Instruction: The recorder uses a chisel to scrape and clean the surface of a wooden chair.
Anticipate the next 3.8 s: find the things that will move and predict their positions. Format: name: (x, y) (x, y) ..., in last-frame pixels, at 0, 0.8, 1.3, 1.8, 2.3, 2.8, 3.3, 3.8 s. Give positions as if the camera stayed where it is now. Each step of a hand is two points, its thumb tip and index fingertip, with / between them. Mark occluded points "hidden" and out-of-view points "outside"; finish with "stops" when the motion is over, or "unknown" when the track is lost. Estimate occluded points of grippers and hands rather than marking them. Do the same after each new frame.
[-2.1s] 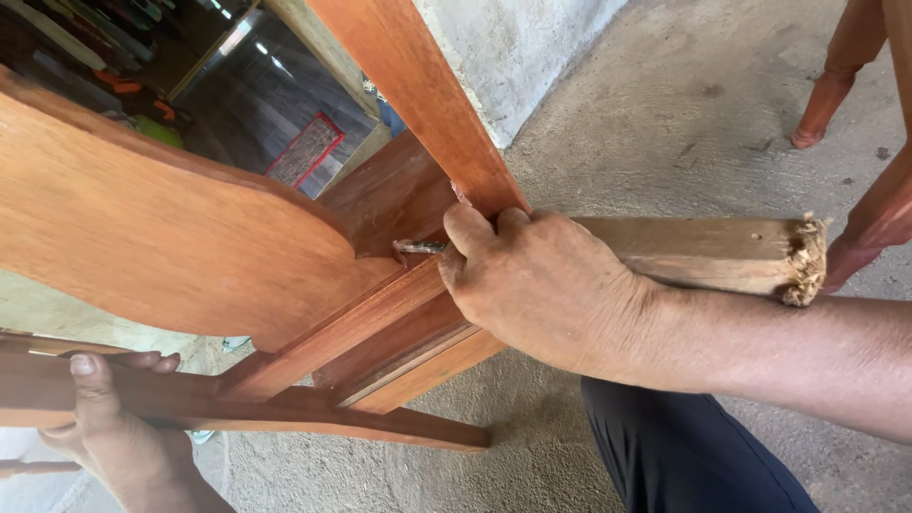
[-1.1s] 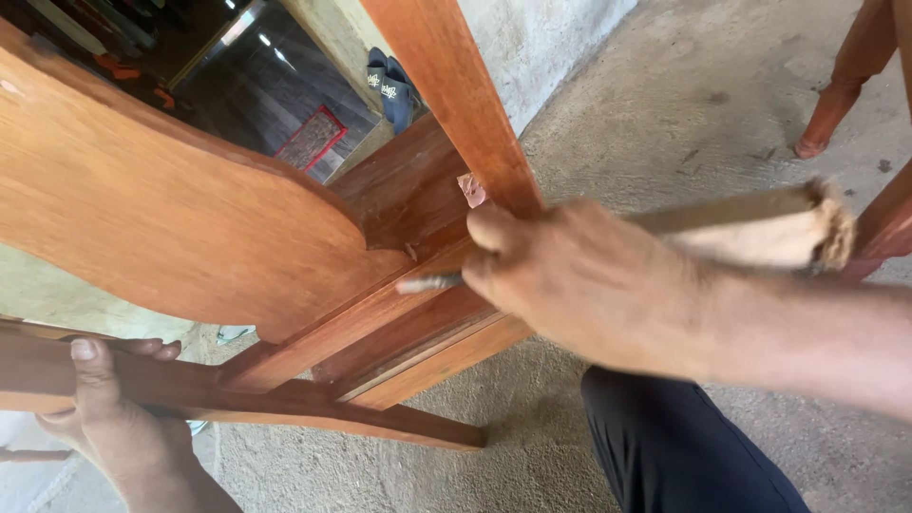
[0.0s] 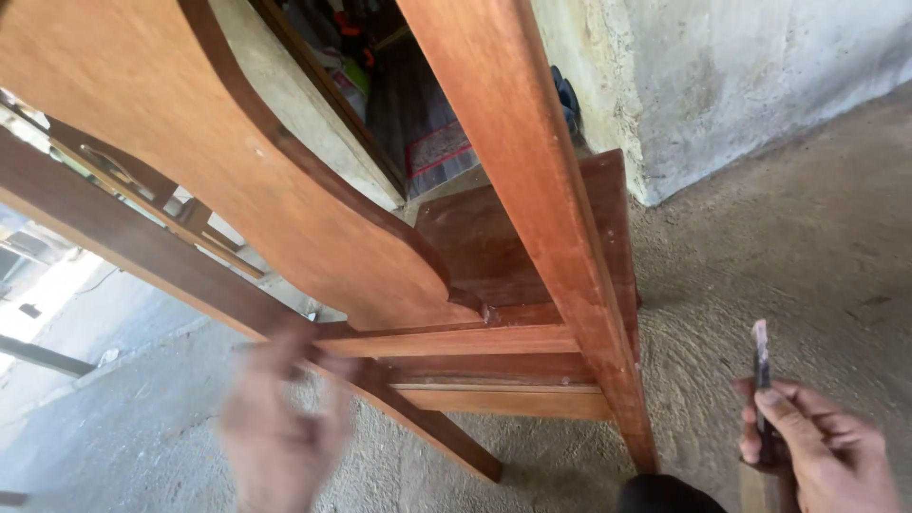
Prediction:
chisel with thick wooden handle: (767, 456) (724, 482) (741, 474) (667, 369) (532, 178) (521, 188) (534, 175) (518, 173)
left hand: (341, 356)/(292, 322) (497, 455)/(435, 342) (499, 457)/(472, 358) (233, 316)/(170, 313) (248, 284)/(243, 290) (254, 288)/(249, 293) (254, 290)/(241, 287) (259, 296)/(244, 285)
right hand: (770, 405)/(747, 391) (720, 444)/(703, 441) (743, 449)/(724, 446) unknown

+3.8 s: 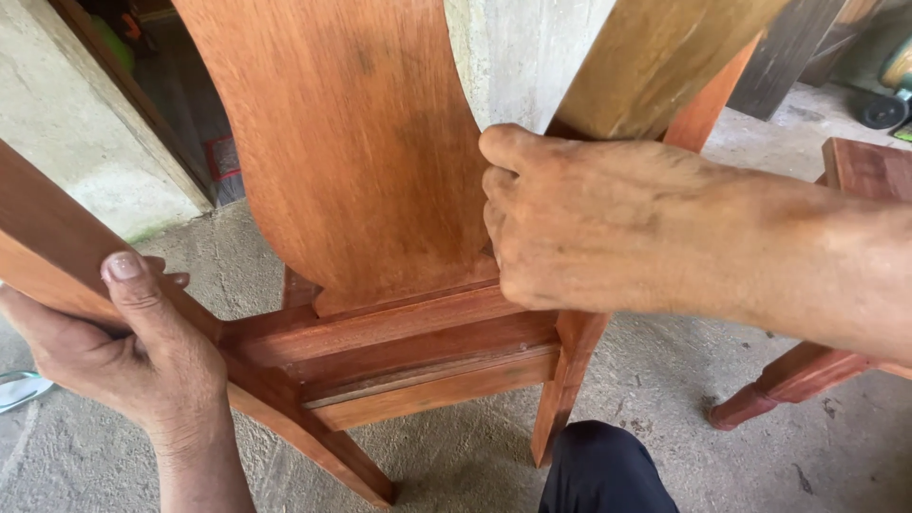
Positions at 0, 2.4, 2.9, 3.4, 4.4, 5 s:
reddish wooden chair with curved back splat: (392, 278) (387, 216) (429, 208) (458, 272) (439, 295) (492, 247)
chisel with thick wooden handle: (613, 100) hidden hidden (648, 462) (643, 392) (650, 289)
left hand: (133, 286)/(83, 271) (197, 325)/(194, 307) (234, 377)/(260, 343) (236, 409)/(279, 365) (33, 423)/(149, 303) (267, 348)/(307, 303)

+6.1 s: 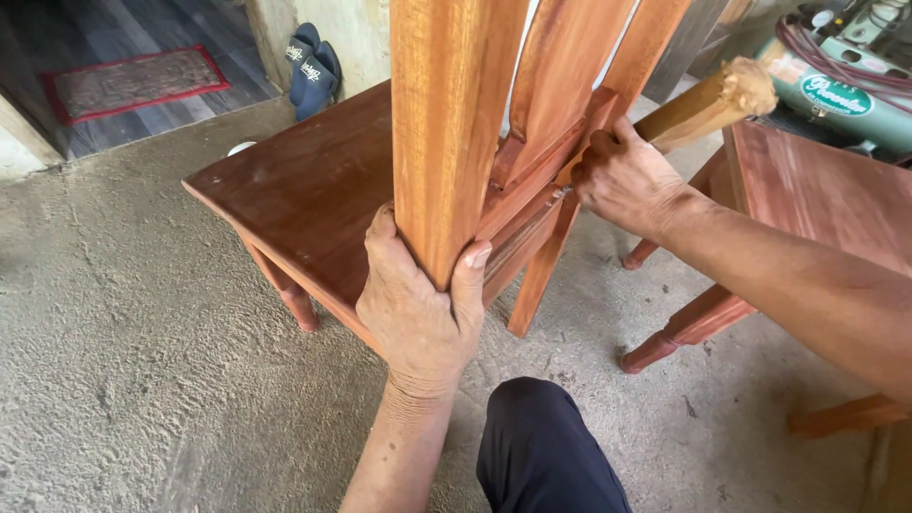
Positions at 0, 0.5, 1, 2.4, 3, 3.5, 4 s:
reddish wooden chair with curved back splat: (463, 200) (463, 189) (459, 195) (455, 195) (458, 193) (498, 178) (484, 180)
chisel with thick wooden handle: (663, 131) (644, 144) (642, 144) (650, 141) (649, 142) (758, 246) (672, 402)
left hand: (487, 243)/(392, 203) (494, 248)/(391, 210) (497, 248)/(392, 210) (501, 250)/(397, 209) (500, 247)/(398, 207) (502, 268)/(426, 224) (582, 257)/(554, 187)
right hand: (605, 188)/(611, 179) (589, 191)/(595, 177) (593, 205)/(598, 190) (586, 196)/(602, 179) (588, 189)/(598, 173) (675, 223)/(689, 223) (658, 366)/(656, 379)

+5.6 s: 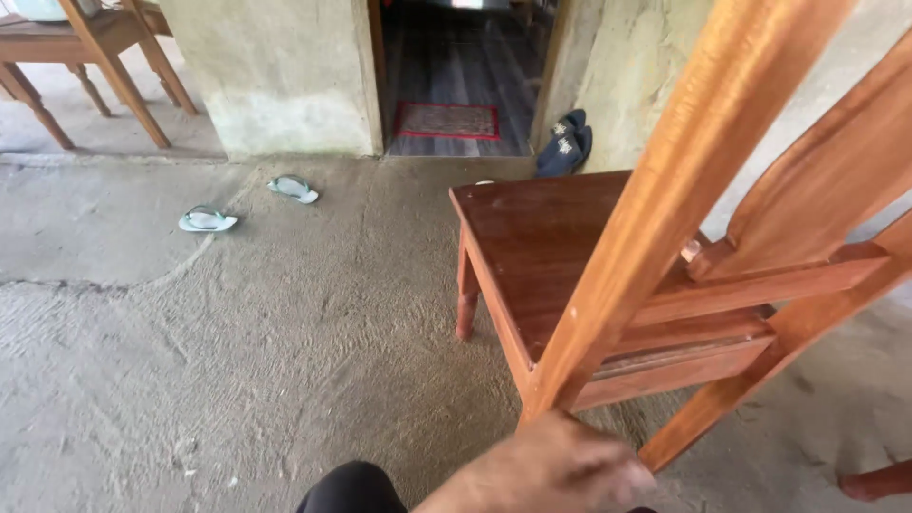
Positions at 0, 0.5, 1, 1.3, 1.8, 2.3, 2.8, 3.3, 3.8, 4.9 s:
reddish wooden chair with curved back splat: (684, 278) (684, 278) (609, 342) (610, 336) (576, 321) (520, 313) (502, 379) (465, 385) (469, 369) (537, 347)
chisel with thick wooden handle: hidden hidden outside outside (680, 360) (623, 349) (681, 450) (615, 466) (628, 424) (723, 357)
left hand: (627, 488)/(618, 487) (450, 350)/(432, 310) (506, 280)/(568, 302) (491, 271)/(533, 301) unknown

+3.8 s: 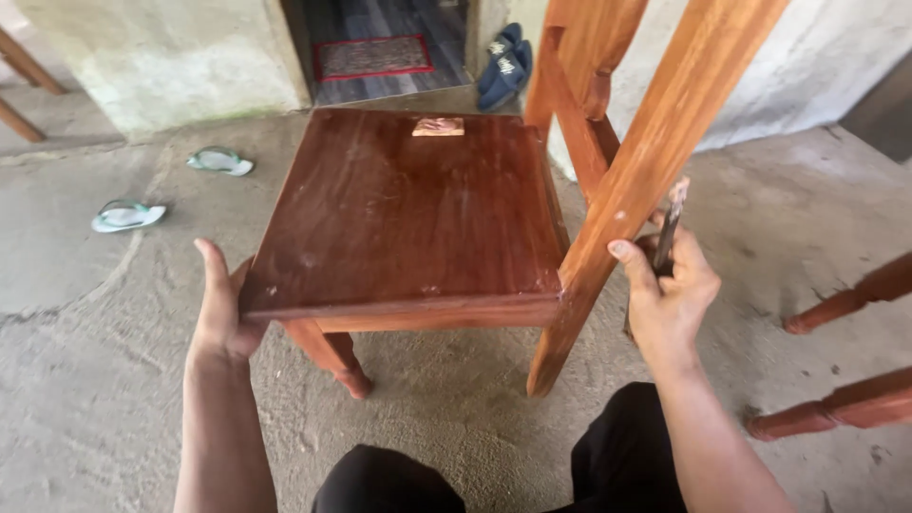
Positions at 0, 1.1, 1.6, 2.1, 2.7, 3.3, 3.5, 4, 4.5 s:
reddish wooden chair with curved back splat: (484, 214) (560, 197) (576, 210) (547, 243) (542, 246) (618, 234) (648, 230) (655, 219) (655, 219)
chisel with thick wooden handle: (656, 268) (772, 209) (811, 239) outside (610, 475) (758, 436) (820, 393) outside (624, 468)
right hand: (617, 244)/(641, 218) (758, 160)/(756, 159) (798, 192)/(805, 189) (773, 479)/(761, 489) (618, 434)/(617, 447) (839, 394)/(807, 392) (884, 351)/(850, 350) outside/(889, 356) (598, 388)/(583, 396)

